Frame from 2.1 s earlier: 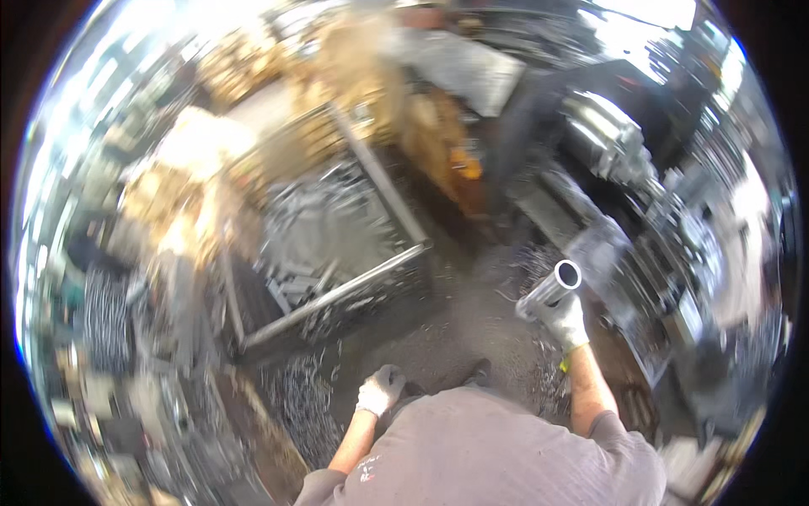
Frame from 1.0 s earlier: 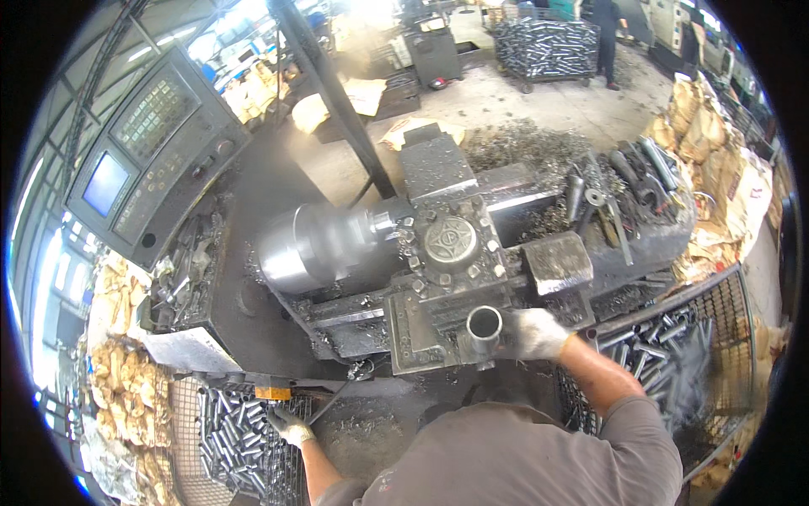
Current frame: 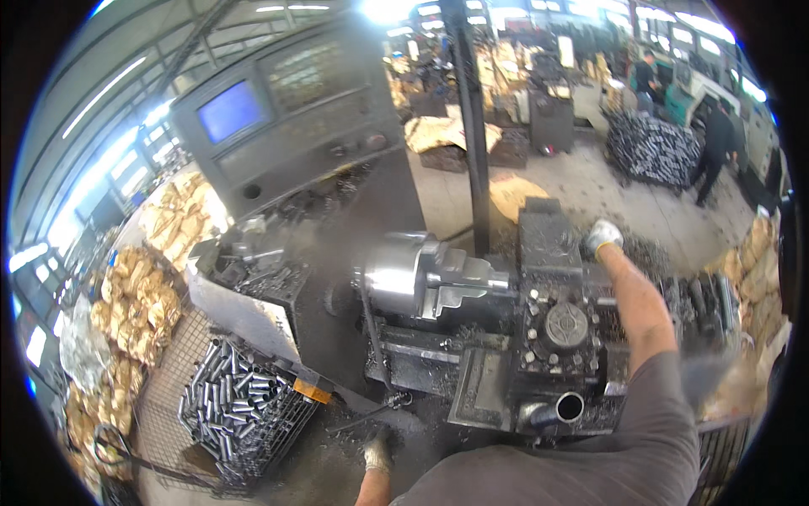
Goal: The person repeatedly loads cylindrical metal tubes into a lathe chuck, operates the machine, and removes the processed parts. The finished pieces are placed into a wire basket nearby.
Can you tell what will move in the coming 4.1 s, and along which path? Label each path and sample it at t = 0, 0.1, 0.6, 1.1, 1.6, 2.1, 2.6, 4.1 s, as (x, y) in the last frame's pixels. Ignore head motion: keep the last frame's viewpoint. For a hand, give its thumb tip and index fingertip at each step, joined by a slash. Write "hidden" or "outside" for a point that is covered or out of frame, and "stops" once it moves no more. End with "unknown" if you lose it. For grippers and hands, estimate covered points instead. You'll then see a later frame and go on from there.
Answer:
flared steel tube: (552, 411) (552, 411) (552, 411) (552, 411) (552, 411) (552, 411) (552, 411) (515, 271)
flared steel tube: (496, 282) (496, 282) (496, 278) (569, 239) (461, 397) (498, 448) hidden hidden
split steel sleeve half: hidden hidden hidden (571, 251) (465, 401) (441, 413) (429, 412) (508, 276)
split steel sleeve half: hidden hidden hidden (577, 243) (484, 395) (483, 396) (483, 396) (508, 265)
left hand: (384, 427)/(385, 425) (382, 425)/(380, 422) (421, 305)/(409, 257) (419, 280)/(420, 231) (465, 387)/(492, 366) (444, 385)/(459, 389) (434, 385)/(450, 385) (457, 359)/(460, 352)
right hand: (563, 232)/(566, 229) (558, 243)/(564, 239) (510, 301)/(507, 293) (565, 270)/(572, 244) (474, 408)/(469, 397) (493, 482)/(506, 472) (596, 459)/(620, 440) (541, 283)/(534, 257)

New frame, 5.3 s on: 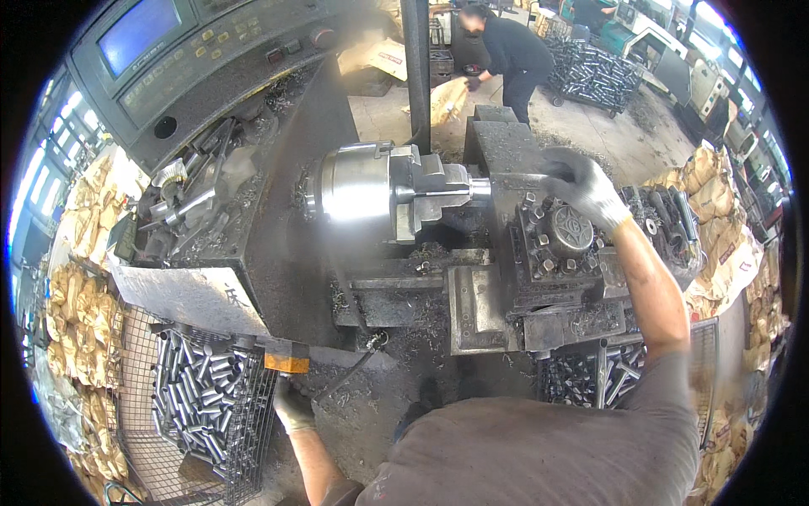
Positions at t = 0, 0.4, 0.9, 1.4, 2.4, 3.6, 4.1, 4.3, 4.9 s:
left hand: (278, 372)/(288, 377) (292, 333)/(256, 325) (316, 99)/(273, 65) outside outside outside outside outside (176, 504)/outside
right hand: (548, 186)/(547, 155) (619, 270)/(620, 246) (616, 294)/(618, 276) (423, 416)/(403, 405) outside (171, 337)/(165, 333) (180, 338)/(178, 331) (181, 335)/(179, 330) (175, 351)/(174, 349)

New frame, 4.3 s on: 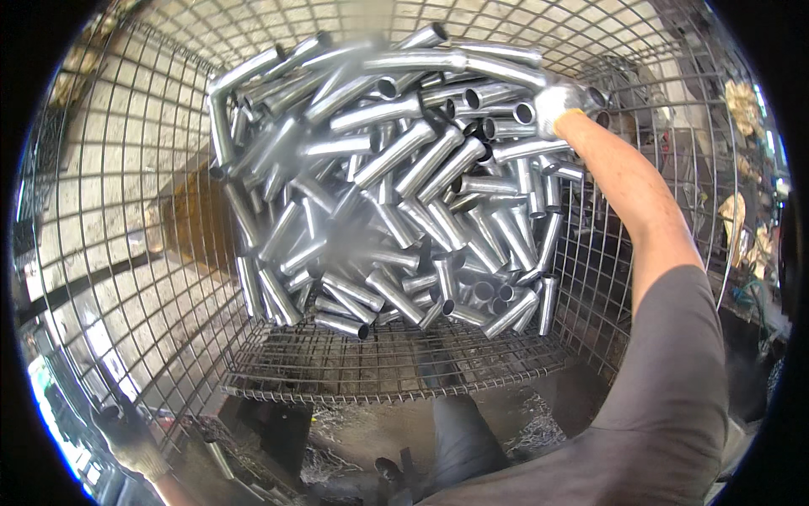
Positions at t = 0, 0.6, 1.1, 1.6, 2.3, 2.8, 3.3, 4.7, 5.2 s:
flared steel tube: hidden (536, 180) outside outside outside outside outside outside outside
flared steel tube: hidden (544, 162) outside outside outside stops
left hand: (117, 398)/(93, 399) (124, 379)/(97, 376) outside outside outside outside outside outside outside
right hand: (551, 125)/(552, 110) (568, 181)/(569, 171) outside outside outside outside outside outside outside

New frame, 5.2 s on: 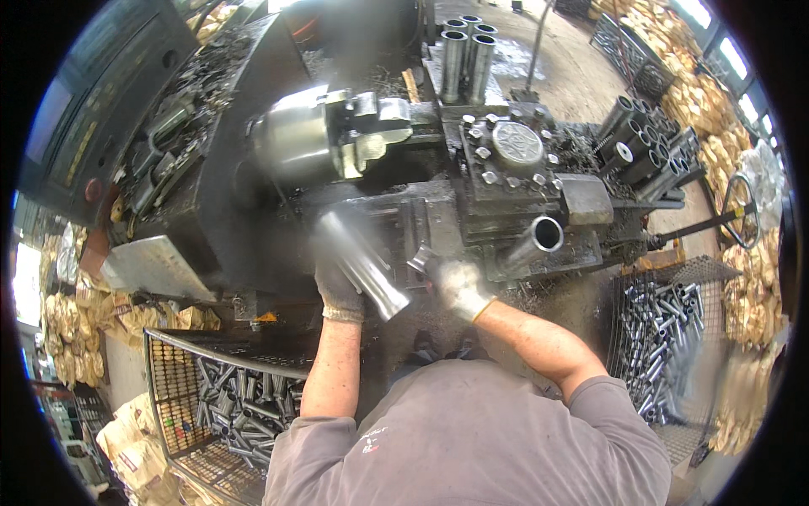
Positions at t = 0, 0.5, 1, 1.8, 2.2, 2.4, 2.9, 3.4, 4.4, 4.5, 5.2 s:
flared steel tube: (533, 244) (533, 244) (533, 244) (533, 244) (533, 244) (533, 244) (533, 244) (525, 249) outside outside outside
flared steel tube: (362, 266) (412, 227) (427, 129) (416, 128) (409, 117) (413, 119) (413, 119) (413, 119) hidden hidden hidden
split steel sleeve half: (353, 271) (403, 232) (424, 134) hidden hidden hidden hidden hidden hidden hidden hidden
split steel sleeve half: (423, 262) (424, 217) (423, 123) hidden hidden hidden hidden hidden hidden hidden hidden
left hand: (306, 244)/(351, 230) (369, 208)/(413, 190) (331, 288)/(335, 282) (244, 341)/(263, 344) (248, 338)/(264, 336) (204, 312)/(181, 314) (146, 154)/(116, 153) (411, 406)/(407, 405) (590, 491)/(592, 476) (596, 499)/(601, 485) outside
right hand: (427, 285)/(431, 275) (409, 261)/(414, 216) (457, 133)/(447, 117) (443, 138)/(448, 128) (435, 119)/(436, 95) (543, 121)/(542, 103) (593, 257)/(595, 239) (518, 265)/(522, 240) outside outside outside

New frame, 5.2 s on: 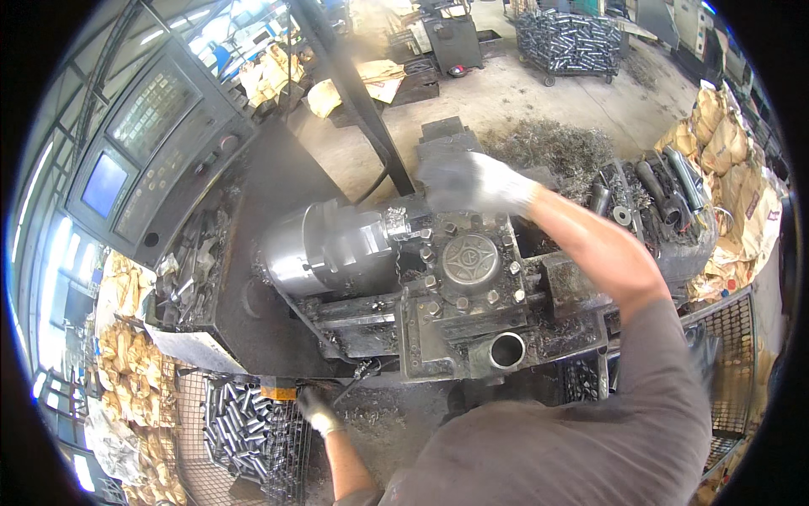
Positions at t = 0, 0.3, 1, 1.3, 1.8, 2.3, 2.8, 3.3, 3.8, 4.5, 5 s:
flared steel tube: (397, 224) (397, 224) (397, 224) (391, 230) (411, 199) (397, 373) (619, 436) hidden hidden hidden hidden
flared steel tube: (493, 354) (493, 354) (493, 354) (493, 354) (493, 354) (493, 354) (493, 354) (383, 386) (337, 327) (396, 228) (381, 230)
split steel sleeve half: hidden hidden hidden hidden hidden (422, 373) (407, 377) (390, 386) (350, 317) hidden hidden
split steel sleeve half: hidden hidden hidden hidden hidden (432, 364) (430, 351) (427, 349) (370, 310) hidden hidden
left hand: (303, 386)/(303, 383) (337, 291)/(299, 262) (318, 257)/(305, 209) (313, 237)/(288, 202) (321, 238)/(295, 207) (416, 354)/(430, 347) (393, 352)/(411, 352) (382, 356)/(405, 361) (328, 325)/(338, 289) (310, 405)/(317, 404) (276, 404)/(287, 408)
right hand: (433, 205)/(429, 179) (406, 217)/(402, 209) (460, 146)/(464, 142) (417, 243)/(409, 233) (464, 193)/(461, 185) (434, 405)/(452, 363) (619, 452)/(640, 424) (431, 380)/(424, 346) (345, 347)/(362, 308) (420, 250)/(415, 223) (400, 241)/(400, 219)

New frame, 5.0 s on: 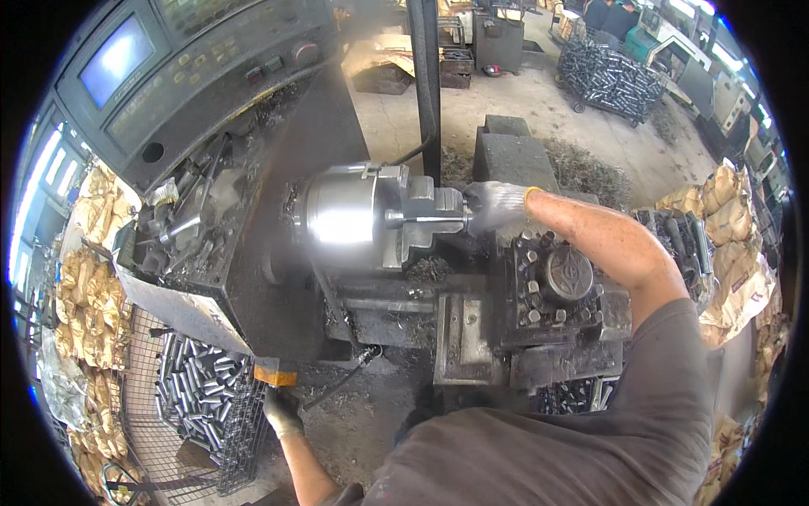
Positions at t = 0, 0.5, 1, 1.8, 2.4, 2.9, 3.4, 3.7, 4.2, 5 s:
flared steel tube: hidden hidden hidden hidden hidden hidden hidden hidden (179, 349) outside
flared steel tube: hidden hidden hidden hidden hidden hidden hidden hidden (188, 355) outside
left hand: (262, 381)/(275, 388) (258, 351)/(225, 341) (288, 102)/(246, 70) outside outside outside (172, 491)/(167, 497) (171, 493)/(168, 497) (168, 489)/(165, 493) outside
right hand: (471, 230)/(468, 205) (562, 339)/(558, 318) (528, 405)/(530, 381) outside/(363, 502) outside (265, 474)/(262, 467) (205, 376)/(204, 373) (192, 357)/(192, 353) (187, 354)/(187, 350) outside

